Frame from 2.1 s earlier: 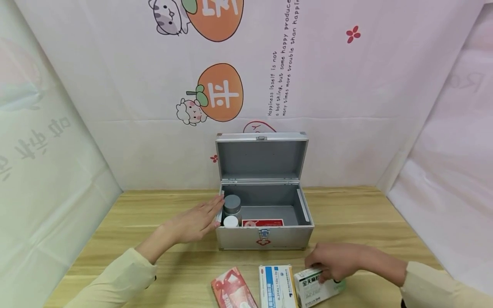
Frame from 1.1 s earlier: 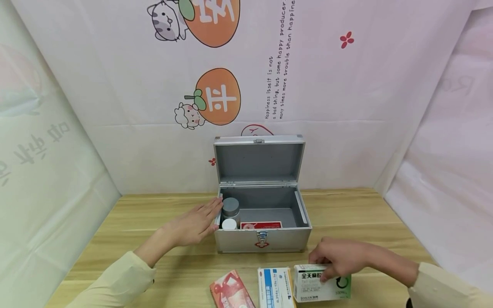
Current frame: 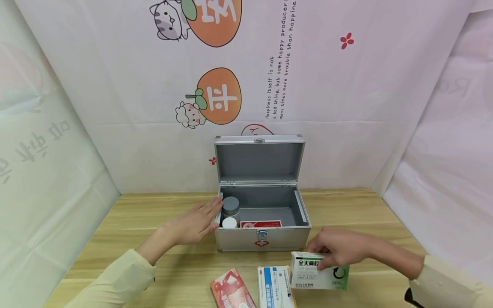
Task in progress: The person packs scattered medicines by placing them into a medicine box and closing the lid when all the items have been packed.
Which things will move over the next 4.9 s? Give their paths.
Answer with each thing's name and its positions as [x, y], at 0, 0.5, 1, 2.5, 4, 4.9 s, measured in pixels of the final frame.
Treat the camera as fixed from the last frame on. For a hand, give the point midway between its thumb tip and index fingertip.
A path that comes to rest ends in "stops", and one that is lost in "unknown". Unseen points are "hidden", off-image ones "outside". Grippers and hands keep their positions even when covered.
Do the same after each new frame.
white and green medicine carton: [320, 271] [317, 264] [315, 259] [308, 243] [299, 230] [294, 219]
right hand: [320, 270] [318, 262] [315, 258] [310, 241] [302, 229] [297, 218]

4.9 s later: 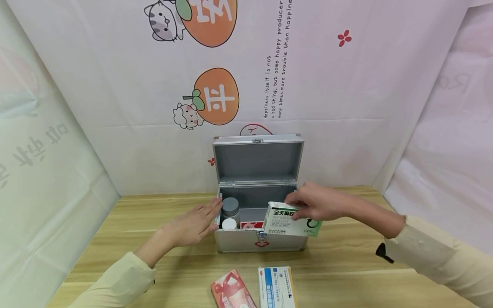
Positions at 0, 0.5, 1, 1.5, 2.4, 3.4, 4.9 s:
white and green medicine carton: [293, 220] [291, 215] [285, 211] [279, 209] [276, 206] [269, 211] [262, 217]
right hand: [297, 219] [293, 214] [288, 210] [282, 207] [275, 204] [270, 208] [264, 214]

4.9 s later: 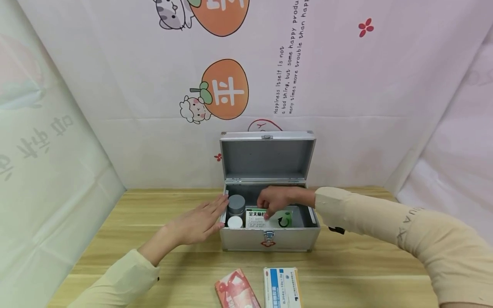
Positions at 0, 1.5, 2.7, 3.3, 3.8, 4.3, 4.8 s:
right hand: [271, 215] [268, 222] [270, 217] [274, 239] [275, 264] [276, 285] [282, 302]

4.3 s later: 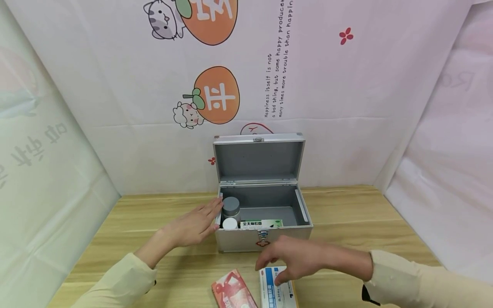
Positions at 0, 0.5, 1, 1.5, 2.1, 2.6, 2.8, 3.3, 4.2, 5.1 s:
white and blue medicine carton: [277, 289] [277, 289] [277, 290] [278, 290] [281, 291] [283, 291] [282, 291] [281, 289] [284, 285] [287, 282]
right hand: [270, 279] [276, 297] [277, 304] [275, 303] [278, 299] [284, 293] [283, 292] [282, 287] [285, 282] [287, 279]

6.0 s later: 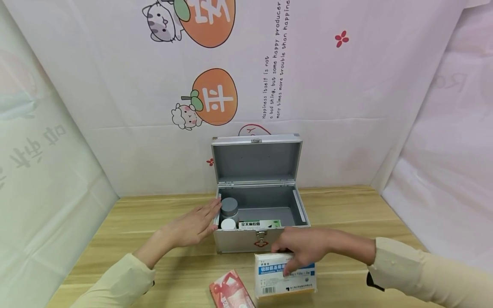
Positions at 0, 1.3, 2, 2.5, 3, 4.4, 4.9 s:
white and blue medicine carton: [285, 275] [283, 252] [281, 235] [281, 226] [280, 223] [273, 207] [270, 208]
right hand: [285, 272] [282, 250] [282, 233] [282, 224] [280, 221] [271, 205] [269, 205]

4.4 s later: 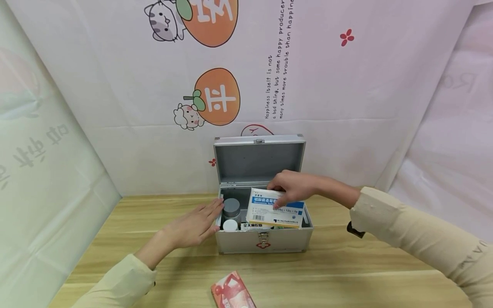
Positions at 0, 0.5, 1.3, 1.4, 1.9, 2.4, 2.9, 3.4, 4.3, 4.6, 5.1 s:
white and blue medicine carton: [276, 209] [273, 209] [268, 214] [267, 215] [264, 218] [264, 219] [263, 219] [263, 222] stops
right hand: [274, 206] [271, 207] [268, 214] [268, 216] [265, 220] [266, 222] [265, 220] [264, 216] [263, 210] [261, 215] [257, 237]

